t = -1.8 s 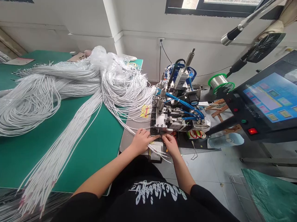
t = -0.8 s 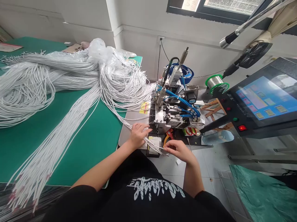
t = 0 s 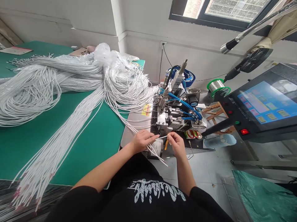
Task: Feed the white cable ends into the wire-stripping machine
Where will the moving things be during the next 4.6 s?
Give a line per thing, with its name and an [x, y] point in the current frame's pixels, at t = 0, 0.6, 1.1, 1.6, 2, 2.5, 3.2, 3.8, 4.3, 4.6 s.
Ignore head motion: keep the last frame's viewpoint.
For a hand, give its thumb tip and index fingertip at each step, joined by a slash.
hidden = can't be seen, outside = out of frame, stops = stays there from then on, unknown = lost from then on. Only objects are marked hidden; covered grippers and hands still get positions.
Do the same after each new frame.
white cable: [160, 138] [157, 134] [157, 134] [156, 134] [155, 134] [155, 133] stops
left hand: [153, 140]/[159, 136] [150, 137]/[156, 134] [148, 138]/[156, 134] [147, 139]/[156, 133] [147, 139]/[158, 133] [149, 138]/[157, 133] [148, 136]/[153, 132] stops
right hand: [168, 135]/[167, 138] [164, 134]/[163, 137] [162, 134]/[162, 138] [162, 133]/[163, 138] [162, 133]/[163, 138] [162, 133]/[163, 138] [166, 135]/[166, 140] [166, 137]/[166, 142] stops

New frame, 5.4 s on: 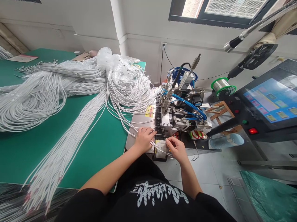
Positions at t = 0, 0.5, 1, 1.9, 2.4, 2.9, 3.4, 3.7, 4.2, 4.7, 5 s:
white cable: [157, 134] [157, 134] [155, 126] [152, 124] stops
white cable: [158, 147] [157, 145] [157, 145] [159, 137] stops
right hand: [166, 140]/[167, 145] [162, 144]/[162, 146] [163, 144]/[163, 146] [163, 137]/[163, 140] [169, 135]/[168, 137] [168, 133]/[167, 136] [167, 134]/[168, 138] stops

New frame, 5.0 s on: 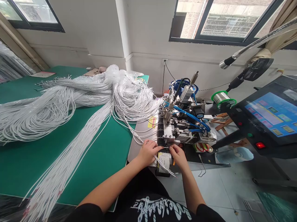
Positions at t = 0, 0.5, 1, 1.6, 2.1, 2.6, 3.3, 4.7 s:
white cable: [162, 147] [163, 148] [162, 147] [160, 146] [157, 139] [154, 138] stops
white cable: [162, 165] [163, 165] [163, 164] [162, 166] [165, 171] [169, 154] [164, 149] [163, 147]
white cable: hidden hidden hidden [162, 167] [163, 169] [163, 178] [164, 174] [164, 175]
left hand: [155, 151]/[163, 147] [155, 152]/[165, 147] [156, 151]/[164, 146] [154, 150]/[160, 147] [154, 148]/[159, 142] [163, 160]/[166, 154] [157, 148]/[161, 147] [156, 149]/[160, 148]
right hand: [169, 147]/[171, 152] [169, 146]/[171, 151] [169, 147]/[170, 151] [175, 155]/[175, 160] [174, 177]/[174, 181] [177, 148]/[176, 151] [171, 146]/[168, 145] [172, 147]/[174, 154]

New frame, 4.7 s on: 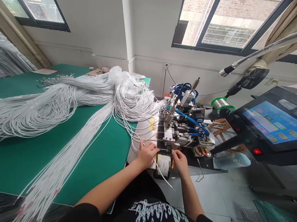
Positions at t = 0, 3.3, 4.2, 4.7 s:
white cable: [162, 150] [153, 138] stops
white cable: [163, 178] hidden [167, 156] [166, 151]
left hand: [156, 151]/[160, 150] [146, 110]/[145, 103] [162, 156]/[162, 156] [158, 150]/[164, 150]

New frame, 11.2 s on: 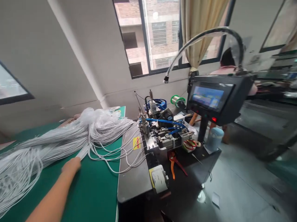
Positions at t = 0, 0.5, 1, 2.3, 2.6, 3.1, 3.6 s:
thick bunch of red-tipped white cables: hidden [76, 170] [69, 219] [69, 219] [69, 219] [69, 219] [73, 215]
thin bunch of white cables: hidden hidden [56, 194] outside outside outside outside

